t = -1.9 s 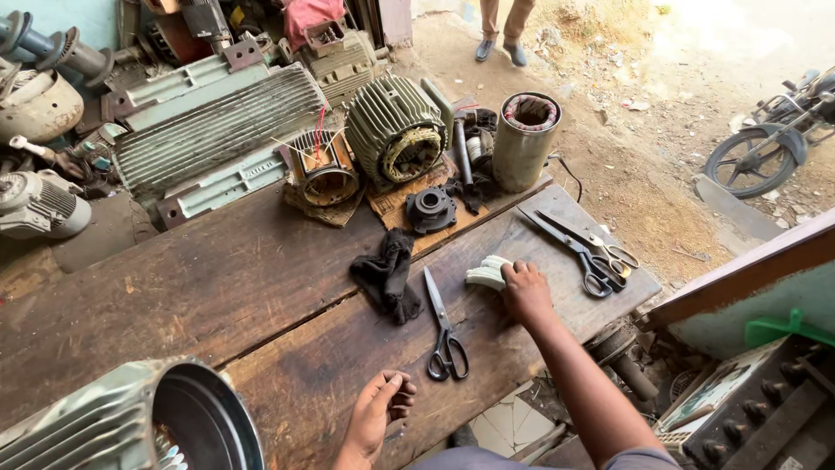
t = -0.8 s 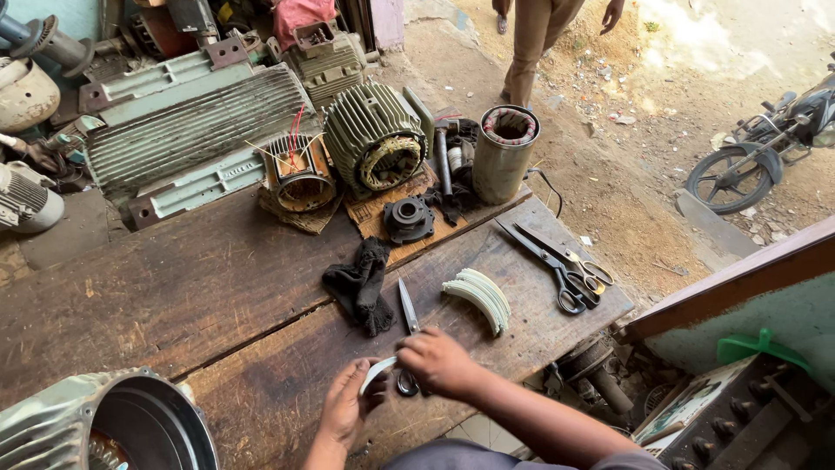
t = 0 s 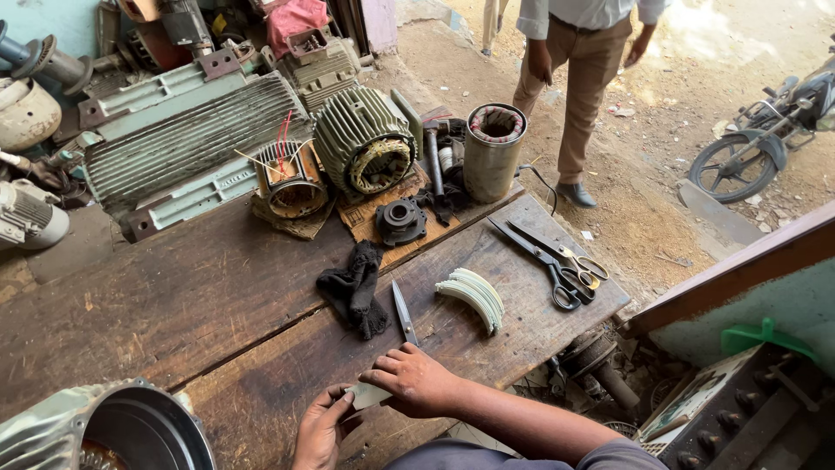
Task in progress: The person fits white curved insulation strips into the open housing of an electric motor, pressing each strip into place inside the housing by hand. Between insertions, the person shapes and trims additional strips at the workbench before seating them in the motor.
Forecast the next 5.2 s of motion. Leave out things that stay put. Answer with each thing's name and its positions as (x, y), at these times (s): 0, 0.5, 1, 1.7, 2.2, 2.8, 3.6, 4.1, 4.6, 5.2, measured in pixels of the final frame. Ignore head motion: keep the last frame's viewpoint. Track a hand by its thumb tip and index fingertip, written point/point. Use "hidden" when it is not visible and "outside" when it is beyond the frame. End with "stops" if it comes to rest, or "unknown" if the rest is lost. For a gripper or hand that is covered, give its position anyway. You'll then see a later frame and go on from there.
white curved insulation strip: (369, 394) (383, 406) outside outside (355, 420) (397, 397) (366, 407) (367, 398) (365, 395) (362, 390)
left hand: (346, 395)/(351, 391) (364, 409)/(366, 402) outside outside (336, 427)/(337, 419) (375, 390)/(374, 385) (352, 407)/(348, 405) (354, 399)/(352, 397) stops
right hand: (387, 408)/(363, 377) (398, 420)/(381, 389) outside outside (370, 435)/(341, 408) (396, 420)/(385, 382) (368, 426)/(348, 397) (369, 415)/(349, 387) (368, 408)/(350, 382) (372, 401)/(352, 379)

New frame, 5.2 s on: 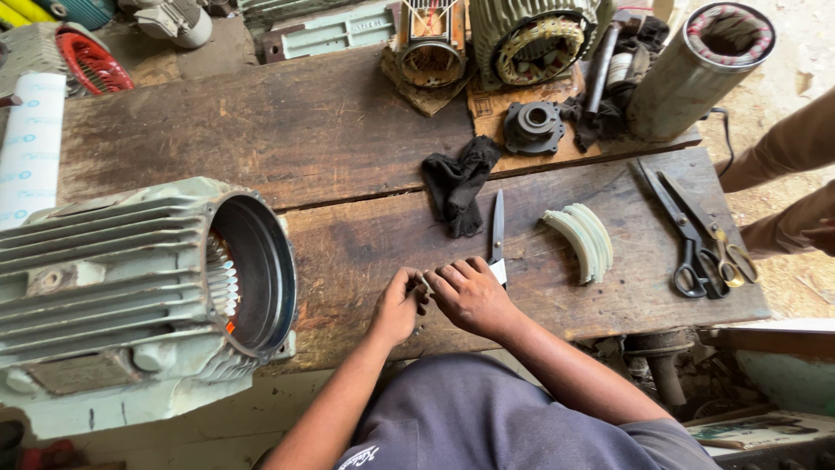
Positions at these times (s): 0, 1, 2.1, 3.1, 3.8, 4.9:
white curved insulation strip: (431, 283) (436, 284) (442, 293) (424, 305) (384, 347) (367, 357)
left hand: (423, 287)/(423, 282) (422, 289)/(420, 283) (426, 283)/(424, 281) (407, 299)/(405, 293) (371, 337)/(371, 329) (357, 349)/(355, 345)
right hand: (439, 298)/(428, 272) (434, 301)/(429, 268) (436, 311)/(434, 275) (418, 321)/(415, 294) (376, 362)/(369, 336) (356, 377)/(347, 349)

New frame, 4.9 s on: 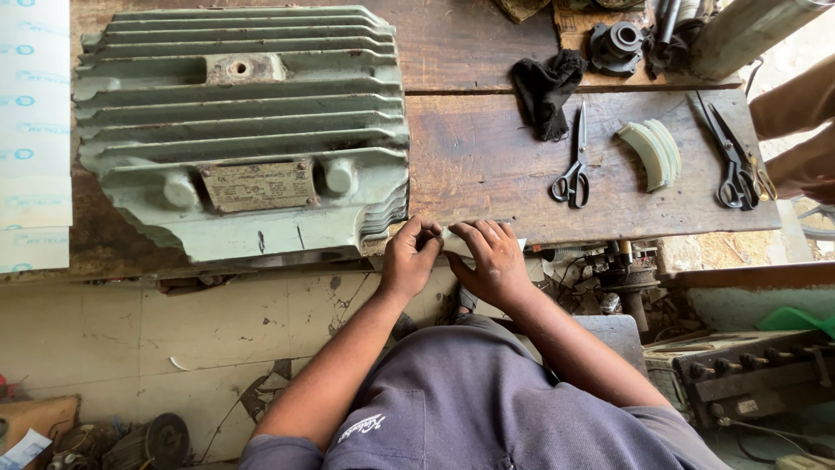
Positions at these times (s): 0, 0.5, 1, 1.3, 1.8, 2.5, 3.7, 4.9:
white curved insulation strip: (459, 243) (471, 244) (481, 244) (496, 226) (527, 210) (514, 193) (526, 217) (525, 205)
left hand: (439, 240)/(438, 236) (453, 234)/(451, 229) (463, 235)/(463, 229) (473, 218)/(474, 211) (494, 208)/(495, 201) (478, 218)/(473, 211) (496, 213)/(495, 209) (478, 156)/(457, 119)
right hand: (453, 258)/(454, 227) (466, 260)/(470, 226) (477, 262)/(478, 226) (492, 241)/(492, 209) (526, 221)/(528, 193) (546, 184)/(537, 176) (532, 231)/(531, 196) (518, 226)/(518, 192)

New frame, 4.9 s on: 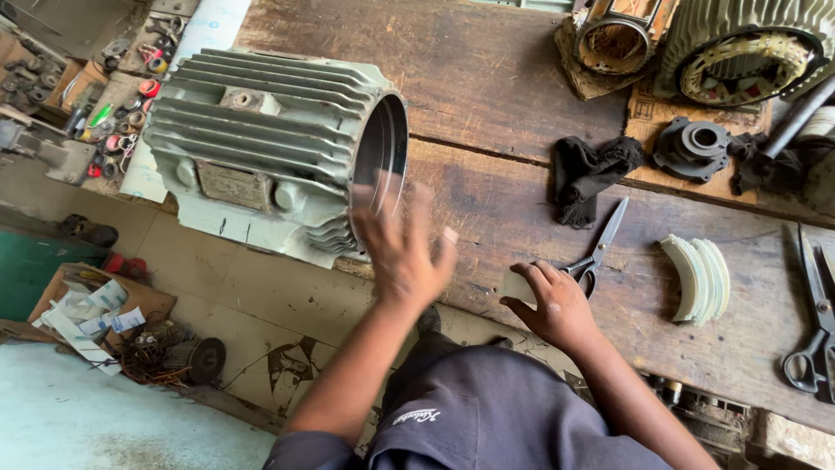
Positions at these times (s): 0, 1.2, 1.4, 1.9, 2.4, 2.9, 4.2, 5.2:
white curved insulation strip: (519, 285) (516, 290) (520, 288) (523, 283) (522, 277) (521, 269) (516, 271) (451, 294)
left hand: (446, 220)/(412, 181) (499, 279)/(499, 272) (503, 276)/(502, 273) (508, 274)/(509, 269) (509, 270)/(509, 268) (507, 267)/(508, 263) (498, 268)/(499, 261) (442, 282)/(441, 277)
right hand: (505, 303)/(516, 268) (510, 305)/(516, 269) (511, 302)/(518, 269) (519, 294)/(525, 264) (522, 288)/(527, 259) (521, 283)/(524, 254) (515, 286)/(519, 254) (439, 313)/(437, 278)

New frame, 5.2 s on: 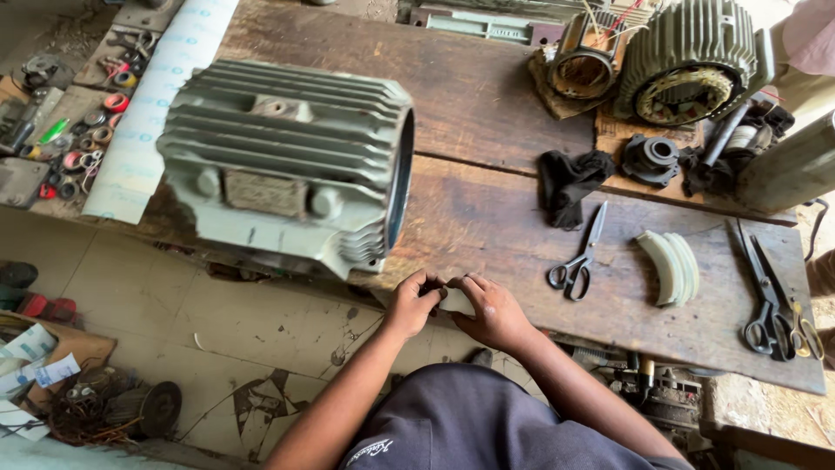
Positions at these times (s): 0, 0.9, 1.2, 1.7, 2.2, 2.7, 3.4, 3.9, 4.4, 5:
white curved insulation strip: (458, 300) (431, 332) (437, 335) (439, 332) (434, 330) (433, 330) (436, 326) (456, 311) (462, 273) (410, 249)
left hand: (444, 291)/(443, 286) (424, 322)/(422, 317) (410, 337)/(419, 320) (424, 334)/(424, 328) (415, 321)/(420, 317) (421, 316)/(419, 312) (419, 312)/(422, 307) (432, 317)/(438, 294) (441, 280)/(438, 268) (393, 279)/(377, 260)
right hand: (453, 318)/(450, 284) (424, 347)/(424, 317) (420, 348)/(428, 320) (430, 342)/(436, 317) (425, 344)/(431, 315) (424, 344)/(429, 310) (420, 338)/(425, 311) (441, 324)/(452, 298) (453, 279)/(452, 259) (409, 260)/(405, 244)

